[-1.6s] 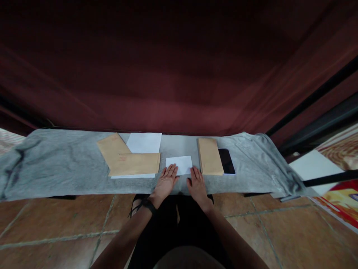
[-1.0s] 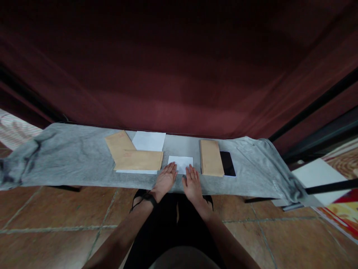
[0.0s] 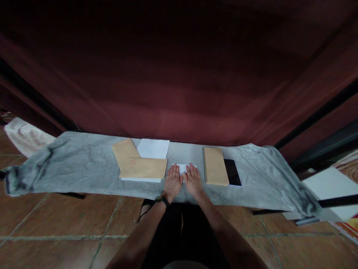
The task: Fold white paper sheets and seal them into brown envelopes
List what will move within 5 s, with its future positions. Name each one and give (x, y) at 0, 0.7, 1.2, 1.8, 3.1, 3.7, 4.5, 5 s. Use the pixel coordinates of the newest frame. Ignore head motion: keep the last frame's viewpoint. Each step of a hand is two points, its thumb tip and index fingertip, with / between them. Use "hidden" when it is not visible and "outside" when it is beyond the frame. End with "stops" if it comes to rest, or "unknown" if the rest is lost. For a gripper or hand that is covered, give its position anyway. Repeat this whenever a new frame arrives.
long brown envelope: (144, 168) (142, 167) (146, 169) (169, 183) (186, 203) (186, 215) (190, 226) (189, 229)
left hand: (180, 176)/(177, 167) (157, 181)/(150, 168) (157, 181)/(150, 162) (174, 198)/(178, 171) (184, 216)/(192, 192) (188, 231)/(198, 204) (189, 245)/(204, 219) (186, 254)/(202, 222)
right hand: (184, 175)/(186, 167) (166, 169)/(167, 168) (168, 171)/(167, 173) (187, 187)/(189, 189) (209, 206)/(209, 207) unknown

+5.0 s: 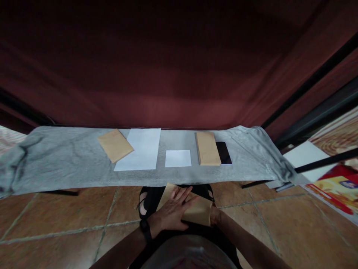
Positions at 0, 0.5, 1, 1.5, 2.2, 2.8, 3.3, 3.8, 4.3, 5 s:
folded white paper: (178, 158) (178, 158) (178, 158) (181, 155) (181, 173) (183, 174) (184, 175) (185, 175) hidden hidden
long brown envelope: (186, 205) (175, 199) (151, 181) (147, 183) (150, 185) (164, 185) (167, 185) (167, 183) (168, 166) (176, 150)
left hand: (185, 226)/(198, 198) (171, 208)/(182, 189) (155, 191)/(144, 172) (149, 193)/(139, 173) (154, 192)/(146, 173) (166, 194)/(159, 172) (168, 194)/(165, 172) (170, 192)/(167, 171) (169, 179)/(161, 159) (177, 168)/(175, 167)

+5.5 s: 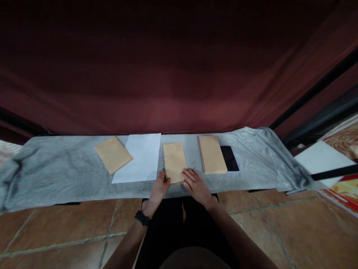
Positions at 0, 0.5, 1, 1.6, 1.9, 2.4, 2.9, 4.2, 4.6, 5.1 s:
left hand: (169, 179)/(168, 177) (184, 154)/(183, 146) (185, 167)/(186, 157) (185, 194)/(186, 180) (184, 197)/(186, 182) (183, 193)/(187, 181) (181, 189)/(185, 181) (177, 186)/(182, 182) (177, 181)/(182, 178) (183, 161)/(183, 152)
right hand: (185, 183)/(181, 175) (185, 183)/(180, 176) (187, 182)/(182, 177) (185, 180)/(180, 174) (176, 175)/(169, 170) (170, 157)/(169, 149) (174, 164)/(172, 155) (178, 163)/(177, 155) (184, 180)/(180, 170) (183, 190)/(180, 178)

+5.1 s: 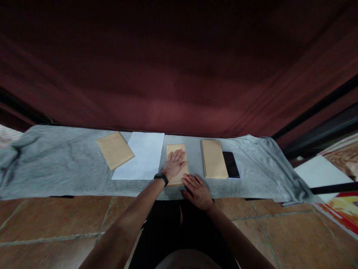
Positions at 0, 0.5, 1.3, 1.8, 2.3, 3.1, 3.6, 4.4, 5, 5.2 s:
long brown envelope: (177, 164) (177, 164) (177, 164) (178, 163) (188, 155) (179, 163) stops
left hand: (185, 163)/(185, 154) (182, 173)/(185, 163) (175, 181)/(178, 175) (171, 180)/(168, 167) (186, 174)/(181, 165) (171, 179)/(173, 170) (189, 161)/(188, 153) (189, 180)/(193, 170) (187, 200)/(189, 186) (187, 200)/(191, 184)
right hand: (184, 193)/(182, 180) (187, 188)/(183, 181) (181, 193)/(178, 183) (182, 189)/(182, 180) (189, 174)/(182, 175) (188, 190)/(185, 180) (186, 191)/(185, 179) (193, 187)/(188, 181) (181, 178)/(177, 170) (180, 166)/(178, 157)

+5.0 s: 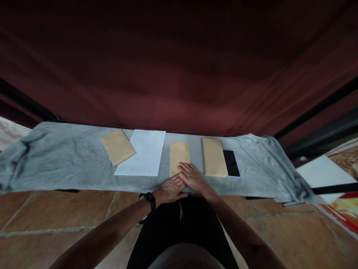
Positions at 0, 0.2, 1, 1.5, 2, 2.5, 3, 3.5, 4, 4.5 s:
left hand: (187, 197)/(189, 183) (187, 197)/(191, 181) (186, 196)/(189, 182) (180, 196)/(185, 182) (187, 173)/(187, 163) (188, 160)/(184, 150) (179, 166)/(175, 156) (186, 194)/(185, 176) (183, 193)/(183, 176) (177, 191)/(175, 176)
right hand: (181, 175)/(177, 168) (180, 164)/(178, 155) (185, 172)/(184, 162) (188, 188)/(187, 176) (188, 190)/(187, 177) (188, 189)/(187, 176) (189, 189)/(188, 176) (188, 186)/(186, 175) (181, 189)/(185, 175) (186, 188)/(189, 174)

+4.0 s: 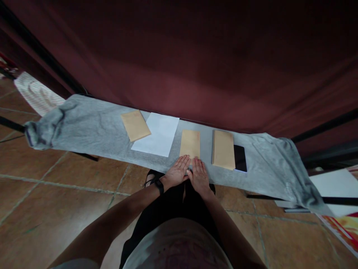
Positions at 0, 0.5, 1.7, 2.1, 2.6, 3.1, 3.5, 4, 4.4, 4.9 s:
left hand: (189, 175)/(191, 161) (184, 172)/(184, 159) (189, 154)/(190, 146) (193, 152)/(193, 144) (198, 147)/(199, 139) (188, 161)/(189, 150) (191, 173)/(194, 163) (197, 166)/(197, 155) (195, 161)/(197, 152) (189, 170)/(190, 160)
right hand: (188, 171)/(193, 160) (193, 171)/(197, 160) (191, 150)/(195, 143) (192, 164)/(195, 155) (191, 169)/(191, 160) (192, 169)/(198, 159) (195, 173)/(199, 162) (196, 174)/(198, 164) (196, 174)/(199, 164) (200, 161)/(198, 160)

